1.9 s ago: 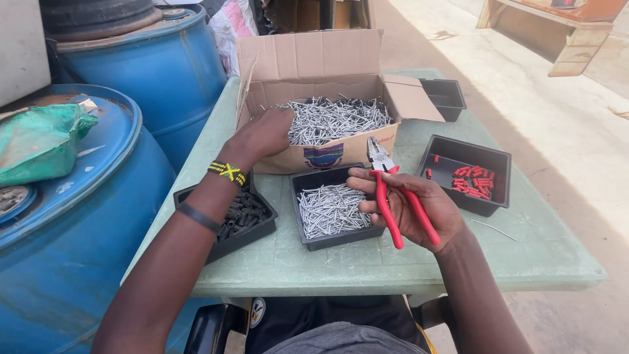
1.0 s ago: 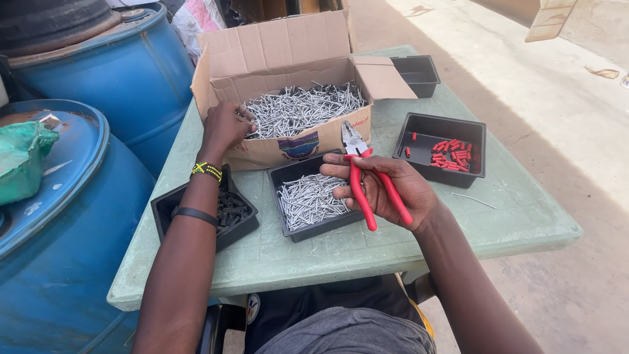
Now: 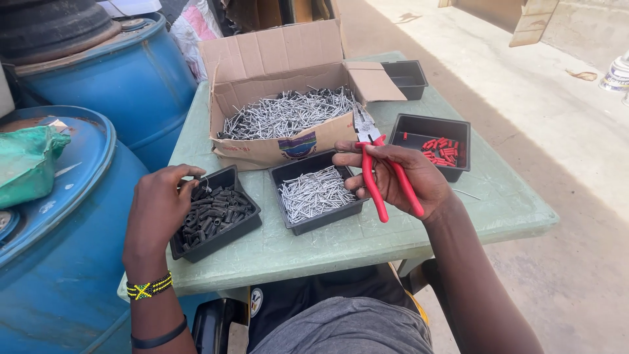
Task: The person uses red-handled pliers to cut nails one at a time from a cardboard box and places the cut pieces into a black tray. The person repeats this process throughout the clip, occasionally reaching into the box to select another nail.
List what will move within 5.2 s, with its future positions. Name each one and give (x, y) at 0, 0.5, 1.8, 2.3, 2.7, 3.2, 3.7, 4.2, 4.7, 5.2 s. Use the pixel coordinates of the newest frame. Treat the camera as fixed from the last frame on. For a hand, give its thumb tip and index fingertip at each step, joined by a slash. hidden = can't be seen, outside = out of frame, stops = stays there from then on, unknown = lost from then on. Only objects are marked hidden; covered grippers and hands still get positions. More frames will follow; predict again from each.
red-handled pliers: (377, 154) (359, 169) (335, 179) (334, 180) (332, 180) (327, 182) (320, 186) (333, 178) (326, 182) (326, 181)
left hand: (193, 185)/(205, 173) (188, 212)/(200, 198) (284, 121)/(284, 120) (272, 114)/(271, 118) (281, 130)/(285, 129) (264, 120)/(264, 119) (190, 153)/(206, 150) (293, 130)/(297, 125) (279, 125)/(291, 122) (278, 107)/(287, 103)
right hand: (369, 150)/(339, 148) (351, 166)/(320, 167) (326, 177)/(303, 179) (324, 178)/(302, 182) (322, 178)/(301, 182) (315, 179)/(295, 184) (309, 183)/(290, 187) (323, 175)/(303, 180) (316, 179)/(296, 184) (316, 177)/(296, 184)

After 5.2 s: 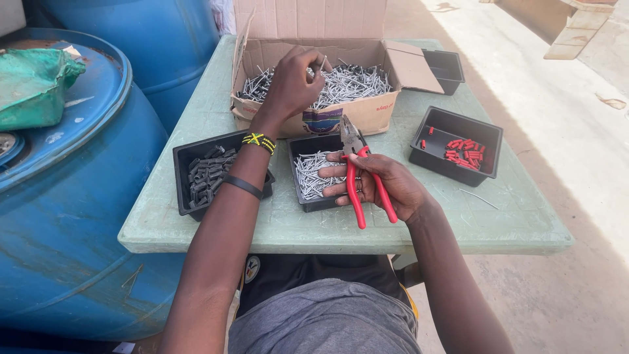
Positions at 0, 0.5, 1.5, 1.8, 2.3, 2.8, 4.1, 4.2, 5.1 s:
red-handled pliers: (360, 162) (354, 168) (345, 173) (345, 172) (349, 169) (346, 174) (344, 156) (345, 155) (349, 168)
nail with black cap: (320, 66) (327, 115) (323, 134) (326, 141) (326, 144) (332, 146) (341, 137) (342, 136) hidden
left hand: (317, 76)/(328, 73) (321, 120)/(325, 110) (320, 145)/(324, 143) (321, 146)/(325, 144) (325, 147)/(324, 148) (321, 145)/(322, 153) (413, 252)/(402, 225) (412, 247)/(399, 223) (345, 142)/(352, 134)
right hand: (351, 156)/(327, 160) (343, 166)/(325, 155) (337, 184)/(321, 161) (339, 192)/(319, 164) (344, 187)/(323, 162) (338, 189)/(318, 168) (336, 157)/(328, 172) (337, 153)/(330, 170) (342, 168)/(327, 158)

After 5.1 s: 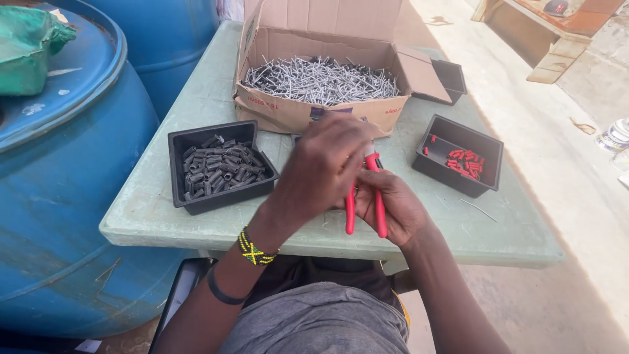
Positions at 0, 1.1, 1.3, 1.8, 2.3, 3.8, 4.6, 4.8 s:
red-handled pliers: (363, 172) (372, 162) (391, 156) (432, 150) (436, 152) (366, 170) stops
nail with black cap: hidden hidden hidden hidden hidden (353, 118) (357, 137) (349, 140)
left hand: (370, 145)/(379, 137) (335, 123)/(339, 115) (334, 124)/(341, 114) (328, 60)/(332, 66) (321, 78)/(323, 78) (332, 128)/(342, 129) (337, 135)/(346, 138) (334, 132)/(344, 137)
right hand: (357, 171)/(340, 159) (373, 146)/(326, 148) (394, 142)/(352, 142) (434, 136)/(392, 131) (436, 140)/(396, 133) (363, 163)/(336, 161) (359, 163)/(334, 165) (357, 165)/(333, 168)

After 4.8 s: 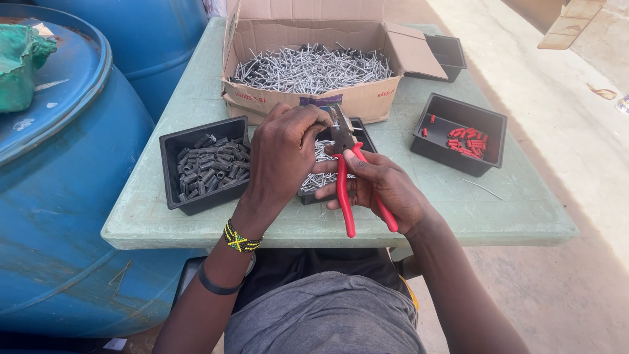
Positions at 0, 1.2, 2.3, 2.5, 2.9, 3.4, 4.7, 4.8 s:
red-handled pliers: (353, 160) (343, 158) (352, 155) (354, 153) (352, 158) (364, 155) (363, 153) (366, 150)
nail with black cap: (336, 128) (339, 138) (341, 119) (338, 114) (333, 125) (332, 126) hidden hidden
left hand: (320, 121)/(330, 125) (426, 250)/(399, 228) (330, 120)/(337, 112) (333, 120)/(331, 115) (330, 123)/(330, 121) (321, 129)/(324, 132) (317, 72)/(318, 74) (316, 71)/(318, 73)
right hand: (345, 153)/(323, 158) (332, 155)/(318, 169) (338, 155)/(318, 153) (348, 145)/(319, 146) (344, 150)/(317, 154) (361, 166)/(358, 178) (366, 140)/(325, 149) (369, 137)/(330, 145)

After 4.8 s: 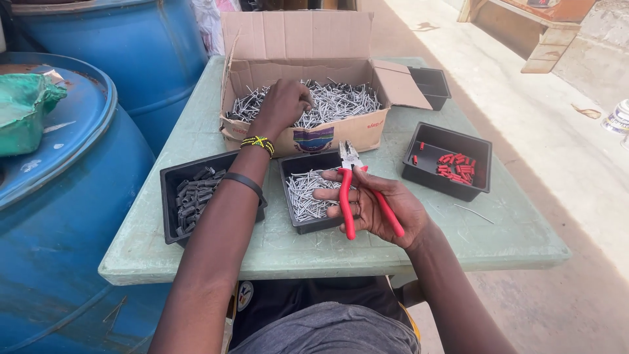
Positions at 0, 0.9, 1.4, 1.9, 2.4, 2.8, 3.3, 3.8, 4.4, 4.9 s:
red-handled pliers: (357, 179) (349, 187) (342, 192) (348, 182) (337, 186) (349, 176) (342, 187) (343, 192) (337, 190) (338, 183)
nail with black cap: hidden (320, 131) (332, 163) (342, 166) (331, 166) (336, 149) (324, 150) (322, 154) (311, 151) (312, 151)
left hand: (309, 105)/(311, 107) (306, 124)/(292, 125) (330, 159)/(310, 167) (399, 264)/(389, 245) (409, 277)/(375, 261) (367, 203)/(364, 200) (312, 144)/(318, 145) (308, 144)/(319, 150) (303, 139)/(316, 145) (305, 145)/(316, 144)
right hand: (359, 167)/(323, 175) (346, 180)/(316, 179) (334, 184)/(313, 190) (355, 183)/(340, 189) (328, 183)/(331, 202) (330, 174)/(316, 186) (334, 183)/(310, 185) (331, 187)/(316, 196) (341, 179)/(304, 193) (344, 178)/(321, 175)

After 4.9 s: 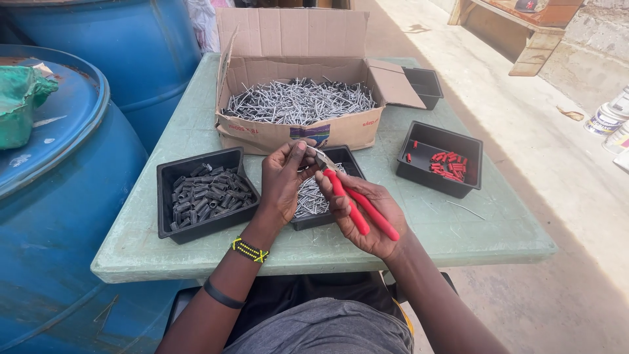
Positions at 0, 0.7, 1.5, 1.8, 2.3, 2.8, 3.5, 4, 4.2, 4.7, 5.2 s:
red-handled pliers: (336, 181) (339, 188) (351, 181) (356, 179) (354, 179) (344, 186) stops
nail with black cap: hidden hidden hidden hidden (283, 76) (331, 133) (322, 142) (332, 156) stops
left hand: (303, 143)/(314, 142) (290, 132)/(298, 137) (279, 89)/(287, 92) (281, 89)/(288, 92) (275, 72)/(277, 77) (305, 134)/(310, 135) (300, 155)/(312, 142) (301, 154)/(314, 148) (303, 156)/(314, 151) (308, 159)/(318, 149) (308, 156)/(318, 149)
right hand: (342, 176)/(320, 173) (335, 187)/(305, 187) (363, 190)/(319, 171) (363, 185)/(328, 169) (368, 202)/(312, 172) (354, 209)/(314, 177) (351, 204)/(316, 172) (344, 201)/(310, 173) (345, 199)/(311, 169) (350, 197)/(318, 169) (349, 198)/(319, 173)

